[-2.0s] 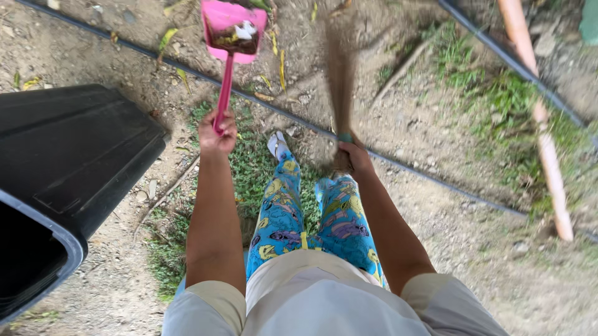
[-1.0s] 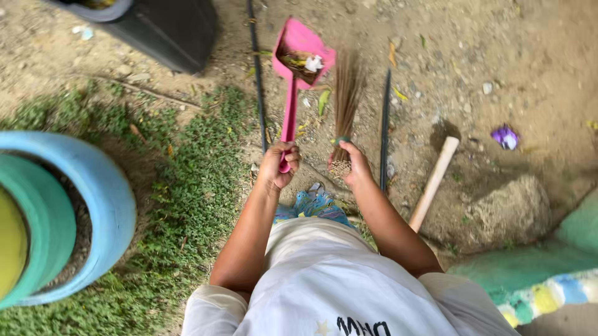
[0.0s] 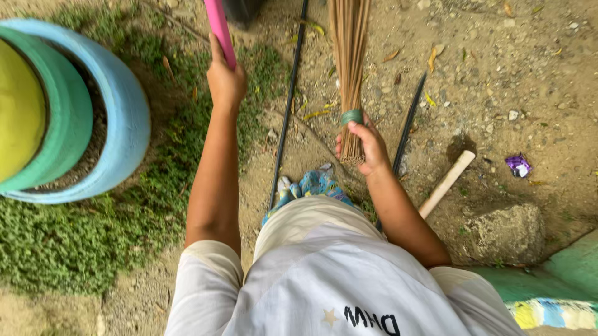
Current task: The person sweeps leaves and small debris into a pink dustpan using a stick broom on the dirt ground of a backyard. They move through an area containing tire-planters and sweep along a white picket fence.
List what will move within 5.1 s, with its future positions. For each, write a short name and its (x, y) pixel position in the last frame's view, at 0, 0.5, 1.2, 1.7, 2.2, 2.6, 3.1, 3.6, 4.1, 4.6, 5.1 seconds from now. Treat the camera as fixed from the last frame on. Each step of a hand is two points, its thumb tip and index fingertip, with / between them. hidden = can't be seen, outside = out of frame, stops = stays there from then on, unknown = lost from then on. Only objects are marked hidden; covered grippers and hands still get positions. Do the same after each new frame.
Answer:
pink dustpan: (218, 23) (228, 94) (253, 96) (253, 87) (250, 93) (251, 90) (251, 85) (238, 92) (217, 90) (218, 88) (219, 81)
stick broom: (350, 65) (377, 99) (308, 131) (322, 111) (307, 140) (319, 113) (320, 93) (295, 71) (212, 51) (241, 40) (231, 41)
left hand: (236, 65)/(207, 34) (244, 147)/(218, 113) (262, 137)/(262, 140) (253, 117)/(256, 119) (249, 121)/(252, 124) (250, 118)/(254, 121) (258, 109)/(259, 112) (239, 136)/(244, 137) (213, 151)/(219, 149) (207, 144)/(214, 143) (215, 128)/(220, 130)
right hand: (353, 126)/(350, 113) (379, 136)/(370, 141) (335, 143)/(334, 149) (348, 128)/(346, 133) (339, 160)/(338, 166) (336, 144)/(334, 148) (341, 120)/(341, 127) (312, 104)/(308, 110) (214, 78)/(214, 87) (235, 71)/(234, 77) (246, 75)/(246, 77)

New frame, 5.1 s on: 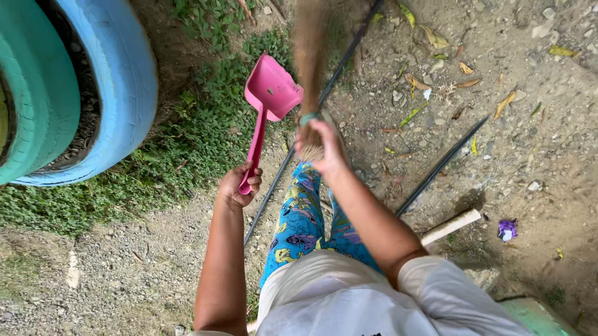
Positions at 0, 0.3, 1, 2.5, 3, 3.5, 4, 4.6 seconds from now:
pink dustpan: (270, 95) (268, 98) (290, 101) (513, 0) (509, 44) (504, 54) (504, 50) (498, 55)
stick broom: (310, 65) (282, 49) (454, 109) (435, 111) (406, 207) (406, 192) (398, 180) (433, 179)
left hand: (250, 162)/(255, 162) (247, 162)/(252, 163) (257, 158)/(263, 160) (424, 66)/(419, 44) (474, 53)/(471, 55) (482, 60)/(479, 62) (487, 43)/(484, 45) (488, 23)/(483, 27)
right hand: (315, 125)/(312, 122) (299, 83)/(293, 84) (426, 145)/(417, 146) (413, 155)/(406, 154) (389, 197)/(387, 196) (384, 187)/(380, 185) (369, 178)/(368, 177) (388, 203)/(392, 202)

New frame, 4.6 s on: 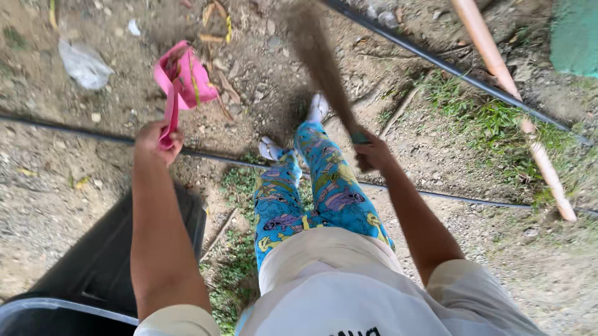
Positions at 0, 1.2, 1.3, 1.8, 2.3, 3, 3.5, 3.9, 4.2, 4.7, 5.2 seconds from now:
pink dustpan: (183, 82) outside outside outside outside outside outside outside outside outside outside
stick broom: (329, 79) outside outside outside outside outside outside outside outside outside outside
left hand: (167, 120)/(172, 125) (207, 19)/(211, 23) (204, 21)/(207, 24) (182, 2)/(190, 7) (175, 17)/(180, 26) outside outside outside outside outside outside
right hand: (357, 147)/(360, 128) (357, 65)/(360, 45) (364, 39)/(374, 27) (331, 60)/(332, 37) (305, 68)/(307, 41) outside outside outside outside outside outside

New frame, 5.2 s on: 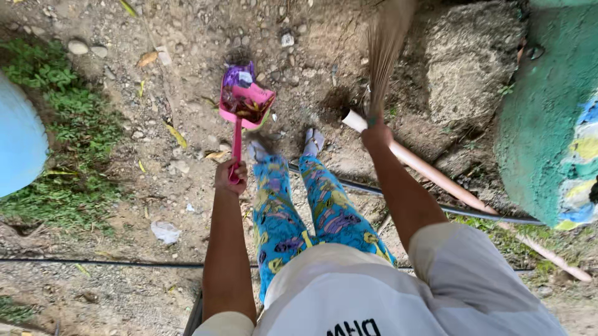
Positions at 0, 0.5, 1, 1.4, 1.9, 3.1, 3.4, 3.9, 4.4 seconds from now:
pink dustpan: (244, 112) (230, 94) outside outside outside outside outside outside outside
stick broom: (384, 65) (314, 55) outside outside outside outside hidden outside outside
left hand: (235, 158)/(239, 162) (211, 149)/(218, 155) (195, 41)/(209, 43) outside outside outside outside outside outside
right hand: (365, 132)/(381, 113) (360, 137)/(366, 112) outside outside outside outside unknown

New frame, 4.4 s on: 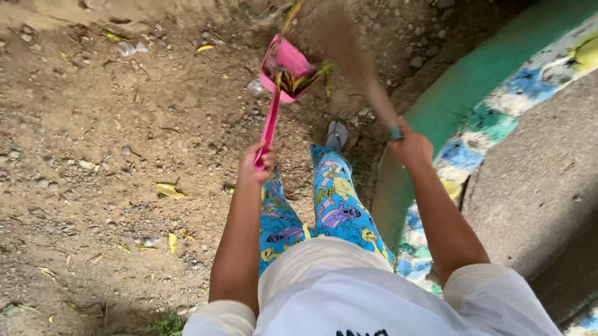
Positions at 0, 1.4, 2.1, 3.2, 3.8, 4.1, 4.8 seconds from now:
pink dustpan: (285, 77) (207, 123) (140, 121) (130, 117) (135, 160) (139, 157) (128, 160)
stick broom: (363, 75) (252, 136) (183, 137) (157, 39) (135, 117) (120, 72) (123, 140)
left hand: (261, 139)/(267, 141) (202, 153)/(204, 156) (127, 158)/(131, 161) (109, 149)/(114, 150) (112, 194)/(117, 191) (111, 186)/(116, 186) (113, 206)/(118, 204)
right hand: (390, 140)/(401, 114) (291, 181)/(288, 161) (244, 148)/(229, 134) (213, 69)/(204, 54) (202, 117)/(193, 109) (164, 91)/(167, 84) (171, 128)/(169, 122)

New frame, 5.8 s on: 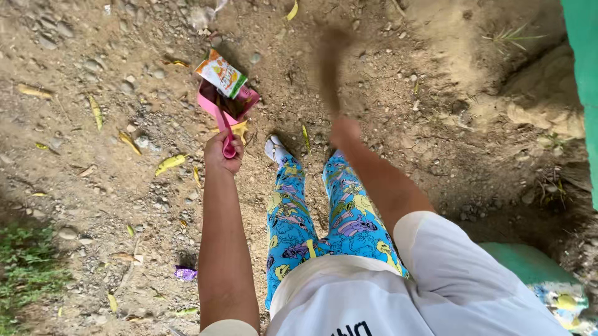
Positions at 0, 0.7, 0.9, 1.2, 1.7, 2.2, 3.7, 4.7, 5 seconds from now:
stick broom: (332, 79) (298, 113) (298, 101) (337, 40) outside outside outside outside outside
orange and white snack packet: (221, 74) (230, 74) (225, 72) (232, 72) (240, 69) (240, 69) hidden hidden hidden
left hand: (226, 132)/(232, 135) (216, 136)/(230, 134) (190, 137)/(213, 131) (203, 127)/(236, 117) (536, 58)/(535, 62) outside outside outside outside
right hand: (337, 133)/(340, 129) (322, 158)/(325, 144) (327, 161)/(335, 137) (357, 159)/(368, 125) (523, 149)/(571, 96) outside outside outside outside

